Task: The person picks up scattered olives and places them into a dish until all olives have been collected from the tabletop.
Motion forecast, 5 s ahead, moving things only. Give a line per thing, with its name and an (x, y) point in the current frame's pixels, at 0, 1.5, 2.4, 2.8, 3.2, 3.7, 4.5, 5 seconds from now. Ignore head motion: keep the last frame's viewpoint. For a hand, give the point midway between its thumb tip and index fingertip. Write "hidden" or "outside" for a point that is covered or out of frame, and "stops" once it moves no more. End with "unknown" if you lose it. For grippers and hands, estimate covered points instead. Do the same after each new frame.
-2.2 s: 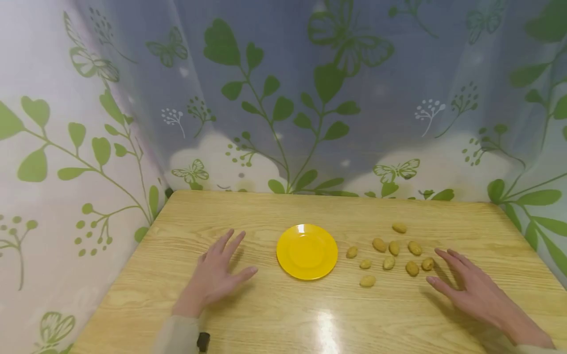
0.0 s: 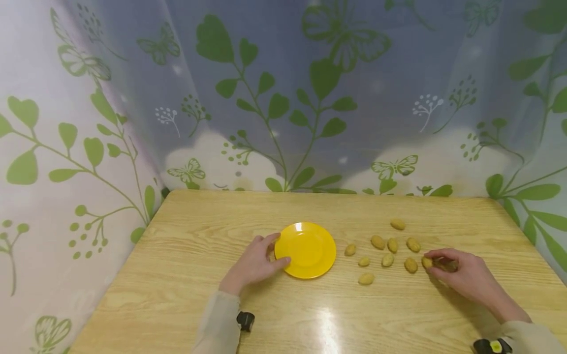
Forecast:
yellow-green olive: (427, 263) (413, 254) (388, 250) (382, 248) (370, 247) (352, 248) (323, 246) (306, 249)
right hand: (417, 259) (407, 249) (383, 247) (378, 246) (365, 246) (349, 245) (321, 244) (305, 247)

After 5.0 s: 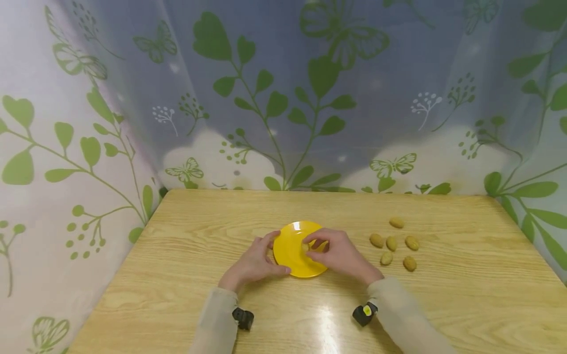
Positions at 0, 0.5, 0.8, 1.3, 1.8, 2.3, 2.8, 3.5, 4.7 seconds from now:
yellow-green olive: (305, 248) (297, 253) (297, 255) stops
right hand: (303, 246) (296, 250) (296, 252) (300, 251) (318, 251) (339, 252) (356, 258) (360, 271) (361, 266)

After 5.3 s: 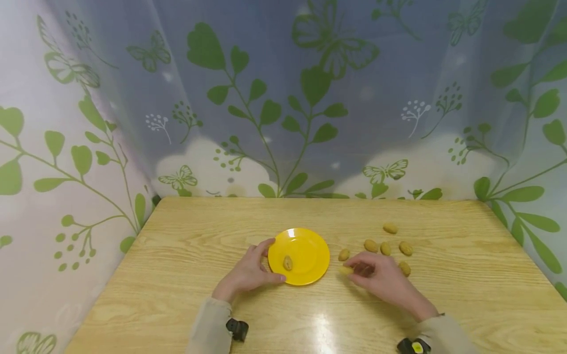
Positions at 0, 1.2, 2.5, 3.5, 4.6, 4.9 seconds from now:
yellow-green olive: (346, 270) (312, 265) (303, 269) stops
right hand: (344, 268) (310, 263) (304, 265) (338, 260) (354, 261) (353, 261)

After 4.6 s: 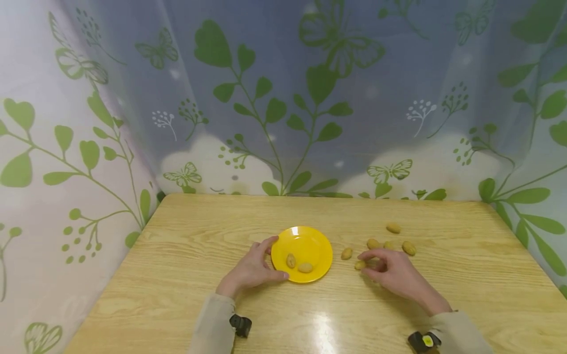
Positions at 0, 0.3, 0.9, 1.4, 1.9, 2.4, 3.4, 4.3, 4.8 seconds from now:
small yellow-green olive: (360, 265) (359, 266) (359, 266) (360, 266) (351, 264) (341, 262) (316, 253) (298, 248) (291, 249)
right hand: (357, 260) (356, 260) (358, 263) (357, 262) (351, 260) (342, 259) (315, 251) (299, 246) (291, 247)

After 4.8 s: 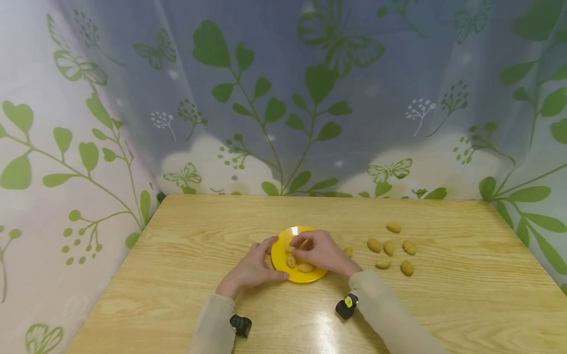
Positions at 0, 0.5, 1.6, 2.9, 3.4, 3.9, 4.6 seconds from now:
right hand: (291, 247) (290, 250) (308, 249) (352, 250) (372, 253) (393, 258) (401, 263)

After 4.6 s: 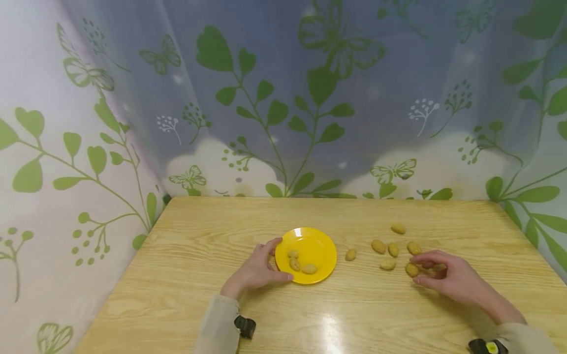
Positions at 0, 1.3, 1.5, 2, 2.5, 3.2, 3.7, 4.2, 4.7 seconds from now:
plump brownish-yellow olive: (412, 269) (412, 266) (408, 264) (392, 259) (377, 256) (353, 256) (337, 252) (321, 250) (310, 246)
right hand: (405, 264) (402, 262) (400, 260) (386, 255) (371, 253) (350, 253) (334, 250) (318, 248) (307, 244)

